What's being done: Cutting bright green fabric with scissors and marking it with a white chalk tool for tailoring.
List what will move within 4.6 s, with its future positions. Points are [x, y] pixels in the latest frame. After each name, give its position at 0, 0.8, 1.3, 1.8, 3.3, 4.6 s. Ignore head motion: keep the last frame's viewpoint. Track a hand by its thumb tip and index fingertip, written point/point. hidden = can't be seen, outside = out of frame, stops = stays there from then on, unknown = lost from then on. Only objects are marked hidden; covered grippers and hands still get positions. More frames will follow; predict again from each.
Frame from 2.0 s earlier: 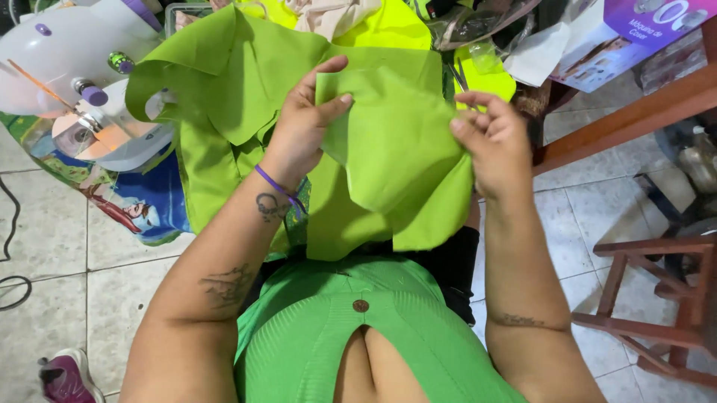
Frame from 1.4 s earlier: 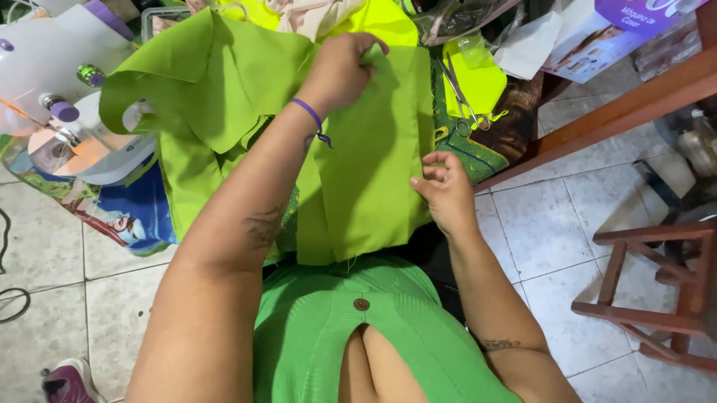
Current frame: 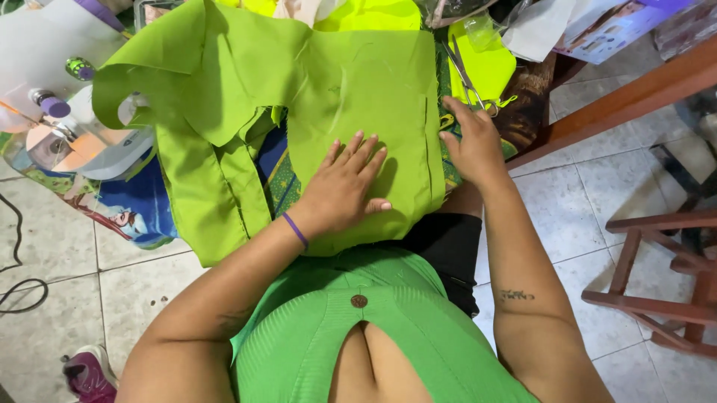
green fabric panel: [367, 132] [368, 132] [366, 136] [363, 147] [376, 150] [369, 161]
large neon yellow fabric: [370, 15] [370, 15] [370, 15] [370, 15] [370, 15] [364, 32]
left hand: [394, 206]/[384, 154] [395, 222]/[382, 164] [392, 209]/[379, 160] [399, 128]/[392, 90] [307, 96]/[302, 57] [335, 123]/[341, 133]
right hand: [447, 135]/[450, 101] [416, 131]/[436, 111] [415, 193]/[444, 157] [398, 214]/[401, 187] [409, 150]/[420, 138] [378, 93]/[379, 60]

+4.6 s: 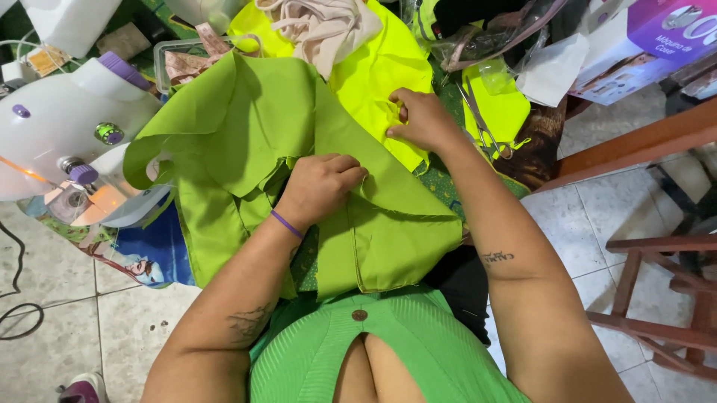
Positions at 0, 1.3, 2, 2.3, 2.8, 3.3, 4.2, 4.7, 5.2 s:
green fabric panel: [387, 207] [388, 203] [393, 196] [398, 177] [400, 172] [400, 166] stops
large neon yellow fabric: [381, 78] [353, 39] [372, 60] stops
left hand: [352, 169]/[357, 179] [349, 175]/[358, 175] [369, 98]/[374, 95] [382, 68]/[385, 67] [404, 141]/[429, 104] [375, 83]/[392, 72] [417, 254]/[422, 217] [407, 315]/[422, 235] [405, 316]/[421, 236]
right hand: [392, 133]/[392, 100] [376, 37]/outside [430, 206]/[451, 200] [437, 205]/[460, 209] [426, 247]/[446, 226] [432, 253]/[432, 256] [467, 234]/[460, 244] [464, 236]/[465, 244] [499, 188]/[504, 186]

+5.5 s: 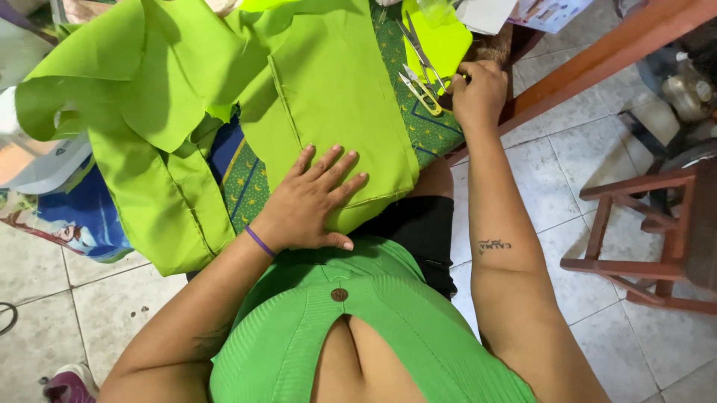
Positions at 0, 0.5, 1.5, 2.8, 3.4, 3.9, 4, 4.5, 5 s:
large green garment: [146, 110] [146, 110] [153, 112] [167, 100] [160, 111] [164, 124] stops
white chalk stick: hidden hidden [502, 76] [436, 48] [444, 42] [434, 65] [432, 82] [430, 108] [428, 133]
thin neon yellow fabric strip: [463, 79] [460, 82] [474, 84] hidden hidden hidden hidden [418, 87] [418, 87]
left hand: [356, 253]/[367, 174] [356, 252]/[367, 173] [229, 112]/[237, 111] [213, 120]/[208, 127] [253, 128]/[239, 139] [308, 118]/[292, 88] [303, 111]/[285, 79] [302, 104]/[294, 68] [311, 117]/[288, 78]
right hand: [459, 75]/[461, 68] [469, 74]/[471, 71] [507, 81]/[514, 70] [438, 48]/[448, 44] [443, 43]/[439, 32] [431, 48]/[427, 42] [408, 76]/[407, 74] [382, 123]/[389, 123] [401, 136]/[410, 131]

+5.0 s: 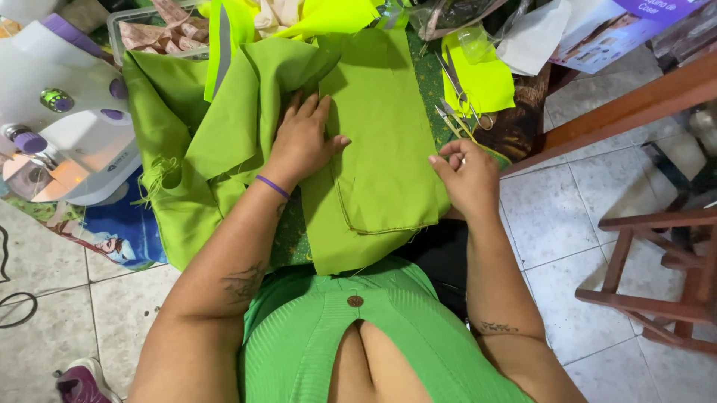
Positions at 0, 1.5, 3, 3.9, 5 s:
white chalk stick: [460, 161] hidden [388, 48] hidden [392, 55]
left hand: [345, 138]/[325, 98] [366, 127]/[349, 88] [406, 124]/[378, 48] [405, 128]/[377, 46] [414, 119]/[380, 51]
right hand: [433, 162]/[443, 158] [357, 99]/[368, 60] [386, 48]/[386, 39] [387, 57]/[383, 56] [393, 53]/[395, 53]

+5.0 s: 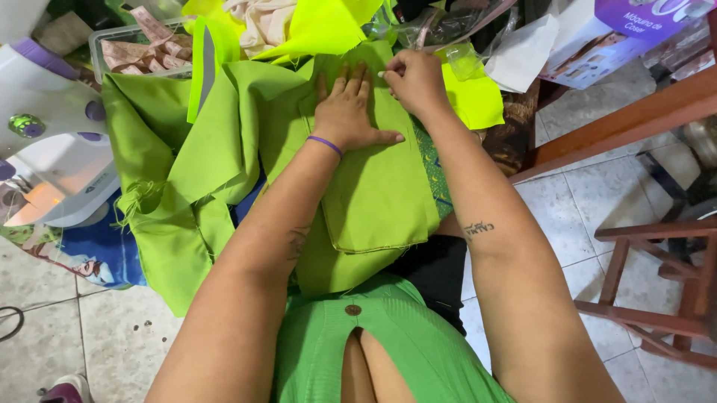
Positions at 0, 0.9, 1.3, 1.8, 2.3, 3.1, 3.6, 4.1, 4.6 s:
white chalk stick: [382, 74] [385, 91] [402, 116] [415, 116] [430, 128] [423, 129] [421, 133] [420, 127] [419, 127]
left hand: [404, 138]/[370, 70] [406, 148]/[371, 68] [408, 146]/[371, 67] [409, 147]/[371, 68] [427, 204]/[401, 127] [420, 228]/[429, 190] [420, 234]/[429, 195] [425, 237]/[428, 199] [433, 254]/[426, 197]
right hand: [383, 72]/[385, 72] [388, 92]/[386, 94] [402, 115]/[402, 117] [419, 113]/[418, 113] [433, 131]/[431, 120] [427, 135]/[425, 126] [426, 137]/[423, 127] [424, 131]/[422, 121] [420, 131]/[420, 121]

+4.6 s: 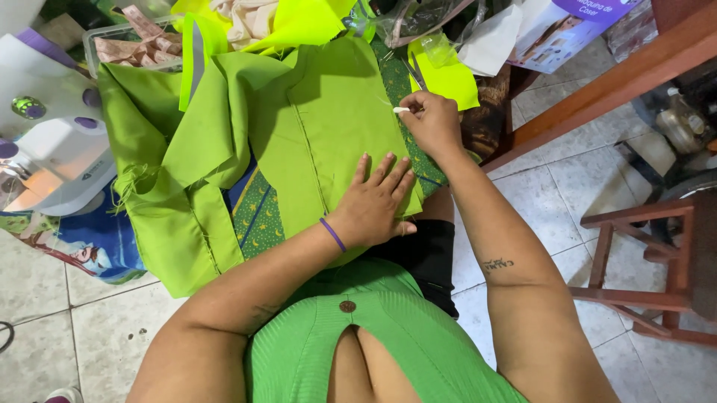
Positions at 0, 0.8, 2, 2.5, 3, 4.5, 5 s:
white chalk stick: [401, 110] [367, 81] [350, 40] [360, 28] hidden [351, 33] [301, 78]
left hand: [420, 226]/[412, 174] [381, 111]/[355, 74] [378, 112]/[355, 72] [376, 111]/[356, 70] [378, 110]/[353, 67] [376, 109]/[355, 67] [373, 134]/[353, 103]
right hand: [403, 113]/[402, 104] [372, 78]/[369, 75] [358, 37]/[356, 39] [363, 27]/[362, 29] [323, 41]/[340, 50] [345, 37]/[344, 28] [302, 75]/[302, 68]

